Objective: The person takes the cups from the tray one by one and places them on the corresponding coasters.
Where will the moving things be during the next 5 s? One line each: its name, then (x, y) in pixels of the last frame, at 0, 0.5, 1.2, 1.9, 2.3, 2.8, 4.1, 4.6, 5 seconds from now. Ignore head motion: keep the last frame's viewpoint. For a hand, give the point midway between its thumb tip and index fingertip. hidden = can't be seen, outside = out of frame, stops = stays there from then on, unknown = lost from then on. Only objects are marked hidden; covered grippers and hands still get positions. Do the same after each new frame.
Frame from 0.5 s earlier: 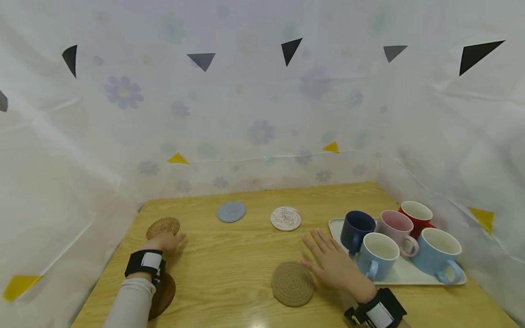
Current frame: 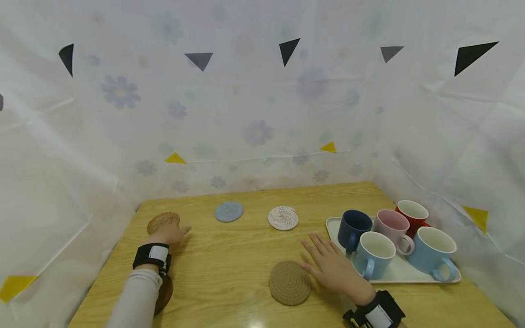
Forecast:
light blue coaster: (229, 211) (230, 211) (214, 215) (204, 218) (198, 220) stops
white patterned coaster: (283, 218) (283, 218) (283, 218) (283, 218) (282, 218) (265, 217) (236, 217) stops
left hand: (188, 224) (229, 219) (222, 225) unknown

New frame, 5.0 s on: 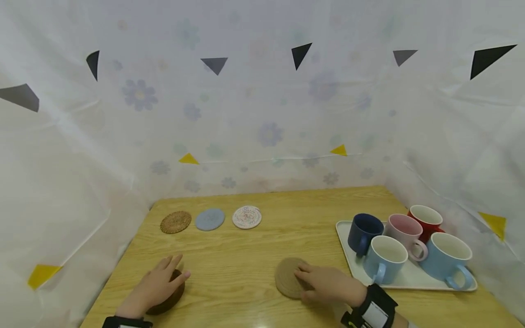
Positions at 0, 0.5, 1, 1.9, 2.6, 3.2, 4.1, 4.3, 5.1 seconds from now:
tan rope coaster: (294, 278) (285, 250) (282, 224) (281, 217) stops
dark brown wooden coaster: (164, 292) (164, 292) (164, 292) (170, 282) (249, 259) (266, 257) (282, 252) (296, 249) (315, 225)
left hand: (189, 265) (190, 265) (189, 267) (190, 293) (262, 273) (260, 263) (214, 268) stops
right hand: (300, 286) (290, 257) (284, 229) (282, 220) (293, 223) (279, 243) (273, 259) (287, 254) (306, 227)

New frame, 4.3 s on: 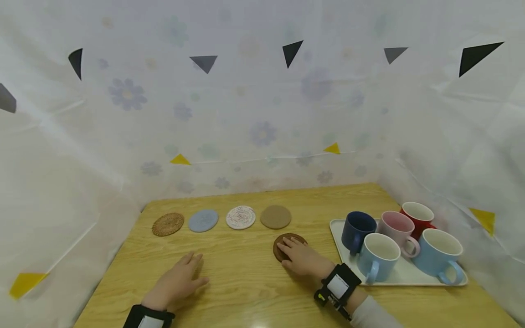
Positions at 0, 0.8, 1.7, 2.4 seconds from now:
dark brown wooden coaster: (290, 249) (309, 224) (313, 212) (313, 212)
left hand: (208, 268) (207, 270) (206, 273) (228, 258)
right hand: (282, 254) (300, 226) (304, 213) (308, 184)

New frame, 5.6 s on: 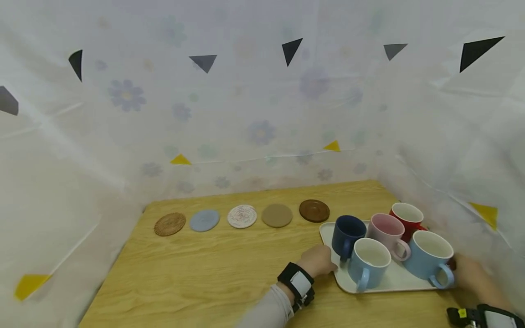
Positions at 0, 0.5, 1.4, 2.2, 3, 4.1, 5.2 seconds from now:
white tray: (386, 257) (359, 263) (295, 267) (273, 267) stops
navy blue mug: (348, 235) (320, 241) (256, 243) (236, 245) (236, 244) (171, 205) (165, 214)
small light blue mug: (369, 261) (338, 268) (267, 273) (244, 274) stops
pink mug: (385, 233) (358, 239) (293, 241) (273, 242) stops
red mug: (406, 220) (379, 225) (316, 226) (298, 226) stops
large light blue mug: (427, 255) (398, 261) (328, 262) (305, 262) stops
left hand: (333, 269) (305, 275) (241, 279) (220, 270) (231, 259) (167, 212) (160, 220)

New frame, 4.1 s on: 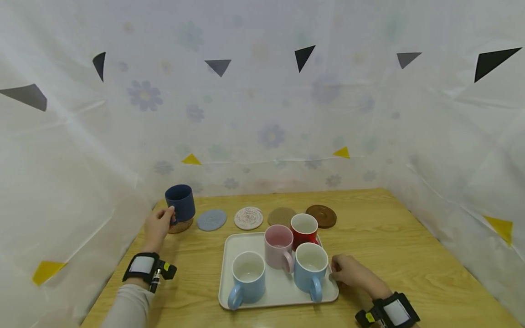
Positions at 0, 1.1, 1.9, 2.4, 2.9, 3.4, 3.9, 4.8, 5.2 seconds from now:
navy blue mug: (180, 203) (173, 211) stops
small light blue mug: (249, 275) (249, 275) (249, 275) (249, 275) (249, 275) (237, 242) (215, 208) stops
left hand: (176, 210) (169, 217) (196, 232) (234, 284) (239, 292) (229, 255) (212, 219) stops

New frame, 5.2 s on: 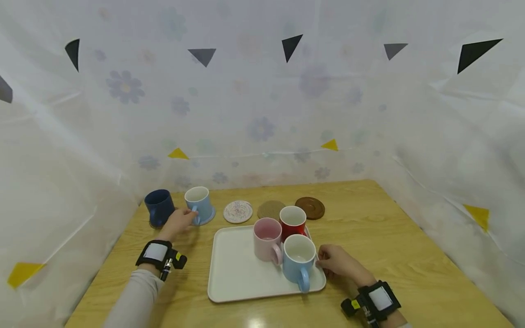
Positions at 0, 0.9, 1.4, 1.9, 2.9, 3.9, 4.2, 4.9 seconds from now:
pink mug: (267, 239) (267, 239) (267, 238) (264, 238) (238, 199) stops
left hand: (198, 213) (261, 242) (281, 254) (268, 247) (243, 207) (231, 221) (215, 239) (215, 266)

